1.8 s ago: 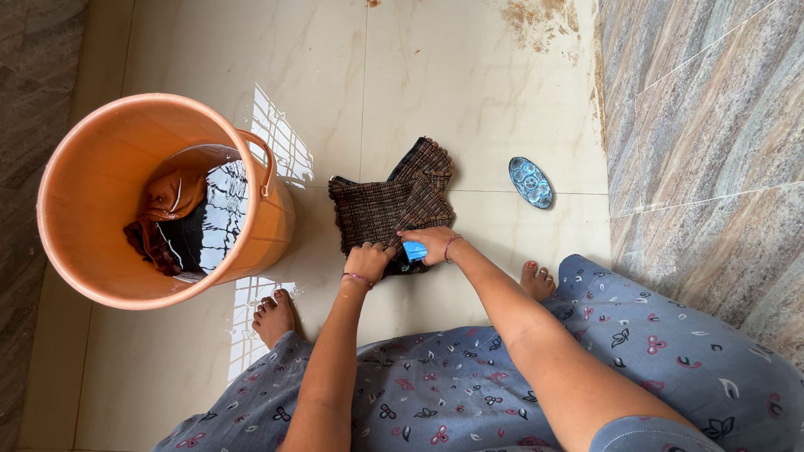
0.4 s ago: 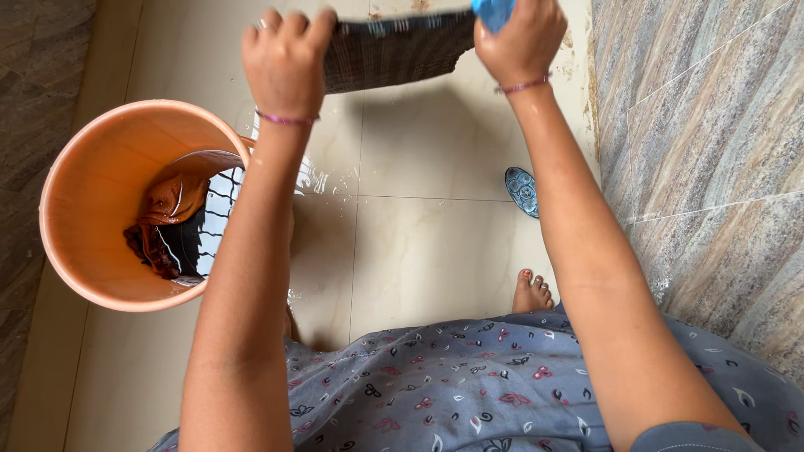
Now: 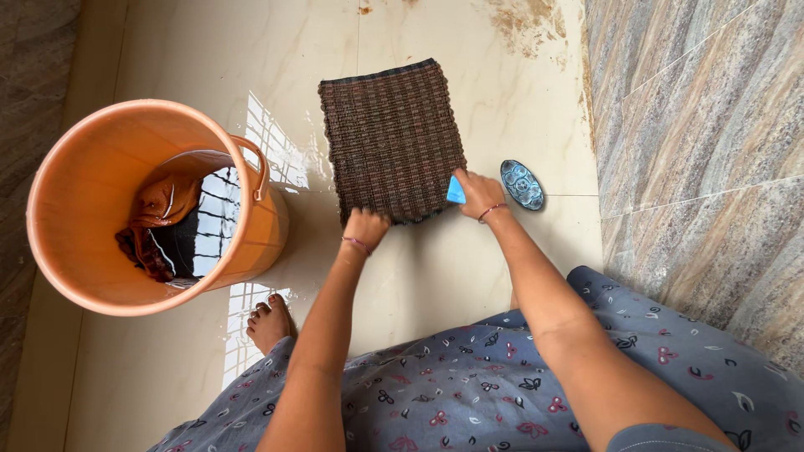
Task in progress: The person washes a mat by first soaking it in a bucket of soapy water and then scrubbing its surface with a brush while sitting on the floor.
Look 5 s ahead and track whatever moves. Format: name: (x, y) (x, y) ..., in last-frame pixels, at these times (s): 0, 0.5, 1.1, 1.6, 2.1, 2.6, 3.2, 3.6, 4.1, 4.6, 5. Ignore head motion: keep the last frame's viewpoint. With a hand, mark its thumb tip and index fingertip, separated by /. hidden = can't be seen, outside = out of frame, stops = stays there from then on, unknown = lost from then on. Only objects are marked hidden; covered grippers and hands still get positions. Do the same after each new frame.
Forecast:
brown woven mat: (392, 144) (402, 169) stops
blue soap bar: (457, 190) (423, 213) (462, 195) (437, 197) (409, 234) (467, 208) (417, 192) (396, 185) (359, 190) (436, 120) (353, 131)
left hand: (378, 223)/(378, 223) (379, 263)/(386, 247) (379, 277)/(383, 259) (379, 280)/(385, 260) (378, 275)/(383, 260) (396, 258)/(411, 233) (389, 269)/(410, 245) (380, 271)/(401, 259) (362, 238)/(363, 217) (365, 234)/(369, 216) (366, 235)/(370, 219)
right hand: (462, 199)/(458, 171) (412, 225)/(423, 202) (449, 210)/(454, 192) (432, 215)/(430, 199) (406, 251)/(403, 234) (458, 224)/(464, 205) (411, 209)/(413, 189) (401, 202)/(390, 189) (368, 204)/(359, 190) (426, 137)/(433, 119) (362, 149)/(351, 134)

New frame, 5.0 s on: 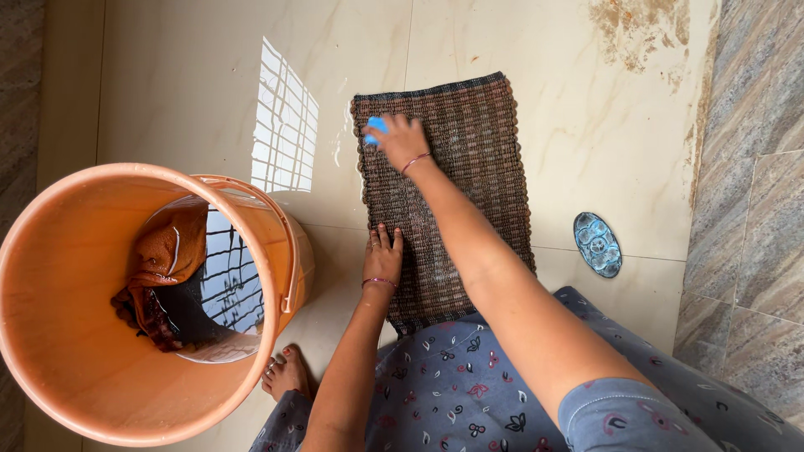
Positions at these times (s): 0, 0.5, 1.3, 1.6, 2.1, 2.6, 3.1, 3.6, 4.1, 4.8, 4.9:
blue soap bar: (374, 131) (445, 176) (558, 284) (582, 326) (546, 252) (554, 256) stops
oval blue scrub brush: (597, 245) (597, 245) (597, 245) (597, 245) (597, 245) (581, 249) (408, 319) (420, 309) (441, 292) (409, 286) (478, 246)
left hand: (392, 250)/(395, 229) (386, 246)/(393, 225) (414, 245)/(420, 219) (364, 247)/(368, 224) (388, 287)/(386, 260) (392, 293)/(389, 263) (388, 321)/(368, 274) (392, 324)/(372, 274) stops
right hand: (384, 145)/(370, 127) (440, 190)/(435, 169) (498, 191)/(497, 157) (526, 223)/(511, 195) (509, 217)/(511, 191) (549, 239)/(570, 208) (403, 311)/(384, 286) (413, 302)/(404, 275) (430, 288)/(437, 258) (418, 281)/(403, 255) (464, 246)/(465, 217)

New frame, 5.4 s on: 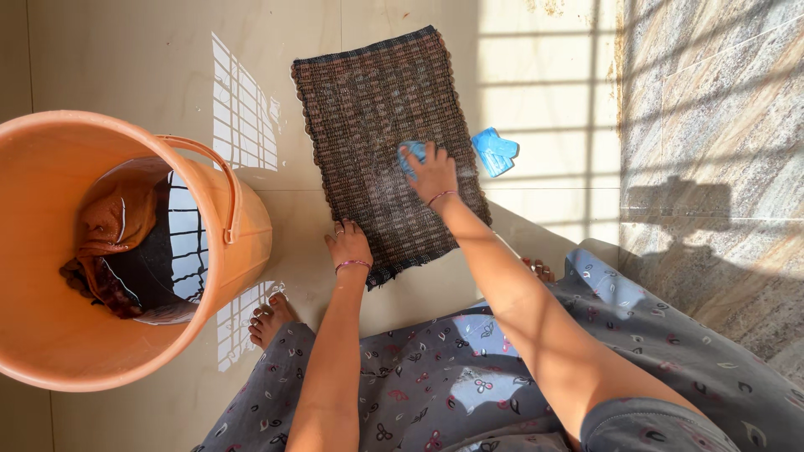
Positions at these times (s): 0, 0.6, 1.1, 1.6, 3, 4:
brown woven mat: (388, 153) (388, 153) (388, 153) (395, 155) (405, 179) (397, 193)
oval blue scrub brush: (413, 158) (424, 131) (366, 158) (455, 124) (373, 189) (413, 127)
left hand: (361, 247)/(350, 222) (362, 240)/(360, 243) (365, 242)/(362, 245) (358, 204)/(330, 180) (373, 237)/(374, 222) (371, 239)/(367, 223)
right hand: (413, 178)/(408, 147) (420, 152)/(414, 124) (376, 179)/(361, 152) (445, 126)/(466, 116) (372, 202)/(369, 170) (396, 149)/(406, 117)

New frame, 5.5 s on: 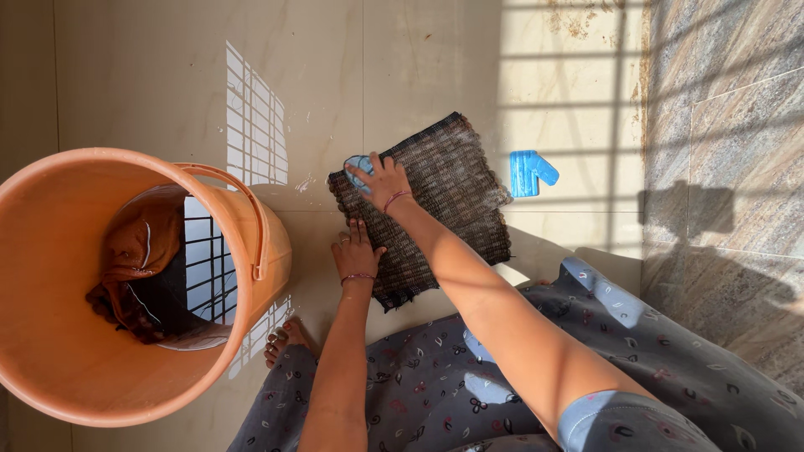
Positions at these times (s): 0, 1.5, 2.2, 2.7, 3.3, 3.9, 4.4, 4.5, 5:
brown woven mat: (423, 210) (412, 207) (418, 169) stops
oval blue scrub brush: (361, 173) (465, 137) (358, 182) (407, 121) (376, 129) (505, 137) (436, 205) (489, 185) (443, 185)
left hand: (382, 248)/(359, 223) (350, 193)/(345, 199) (382, 242)/(381, 215) (385, 254)/(391, 231) (389, 254)/(393, 232) (369, 246)/(386, 219) (380, 263)/(391, 230) (373, 263)/(390, 230) (388, 258)/(396, 225)
right hand: (366, 191)/(354, 161) (446, 155)/(469, 131) (364, 200)/(353, 166) (396, 142)/(394, 112) (371, 151)/(363, 127) (484, 148)/(497, 119) (436, 223)/(431, 195) (468, 203)/(473, 173) (434, 199)/(433, 173)

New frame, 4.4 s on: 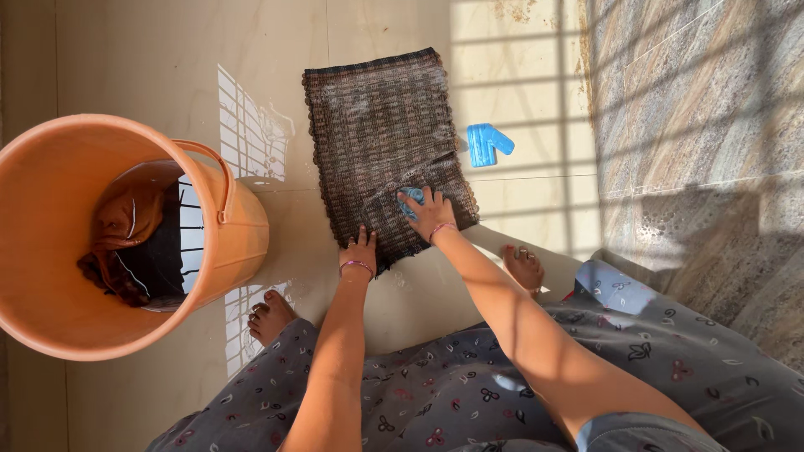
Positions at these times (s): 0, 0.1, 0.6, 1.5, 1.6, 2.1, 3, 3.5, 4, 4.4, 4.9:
oval blue scrub brush: (411, 202) (456, 180) (415, 183) (460, 172) (462, 172) (466, 175) (472, 176) (443, 170) (433, 189) (433, 185) (347, 225)
left hand: (363, 263)/(372, 232) (356, 263)/(371, 232) (370, 257)/(375, 225) (359, 247)/(360, 226) (358, 248)/(359, 226) (355, 256)/(360, 232) (398, 239)/(401, 217) (389, 245)/(391, 239) (373, 268)/(381, 260) (367, 263)/(377, 236) (370, 273)/(380, 250)
right hand: (412, 219)/(405, 193) (440, 199)/(441, 171) (408, 197)/(405, 173) (441, 189)/(448, 160) (442, 189)/(450, 161) (447, 193)/(454, 166) (461, 170)/(475, 153) (431, 193)/(446, 150) (431, 211)/(435, 172) (428, 205)/(437, 169) (352, 244)/(333, 215)

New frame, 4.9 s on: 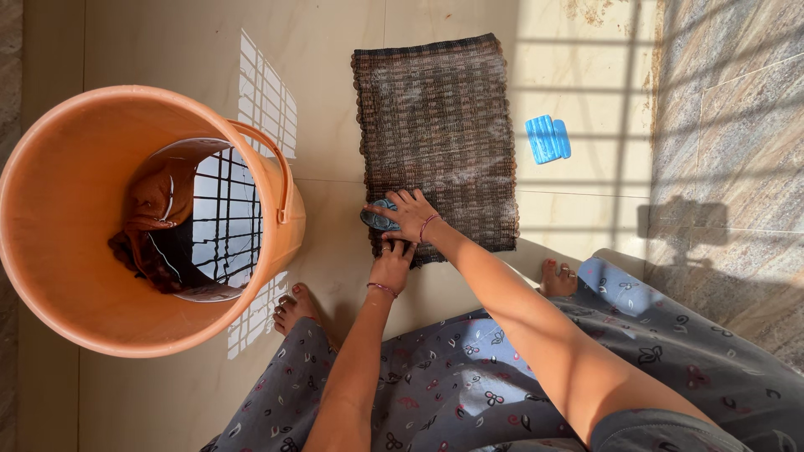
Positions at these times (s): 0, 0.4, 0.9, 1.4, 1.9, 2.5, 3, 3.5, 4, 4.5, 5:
brown woven mat: (437, 151) (437, 151) (437, 151) (437, 151) (437, 151) (432, 161) (432, 165) (438, 133) (451, 5) (433, 97) (425, 124)
oval blue scrub brush: (382, 215) (477, 154) (408, 164) (365, 197) (453, 184) (520, 178) (542, 135) (550, 117) (571, 106) (551, 114) (513, 140)
left hand: (400, 265)/(412, 243) (397, 268)/(414, 249) (393, 268)/(413, 247) (391, 268)/(409, 248) (393, 268)/(408, 249) (409, 267)/(400, 255) (423, 252)/(429, 240) (452, 187)/(433, 166) outside (355, 111)/(334, 101) (376, 218)/(371, 182)
right hand: (385, 235)/(368, 204) (454, 166)/(476, 136) (408, 186)/(402, 156) (372, 217)/(356, 186) (440, 204)/(449, 173) (507, 184)/(526, 161) (531, 160)/(536, 121) (539, 133)/(555, 103) (563, 109)/(578, 89) (542, 125)/(554, 103) (502, 157)/(514, 128)

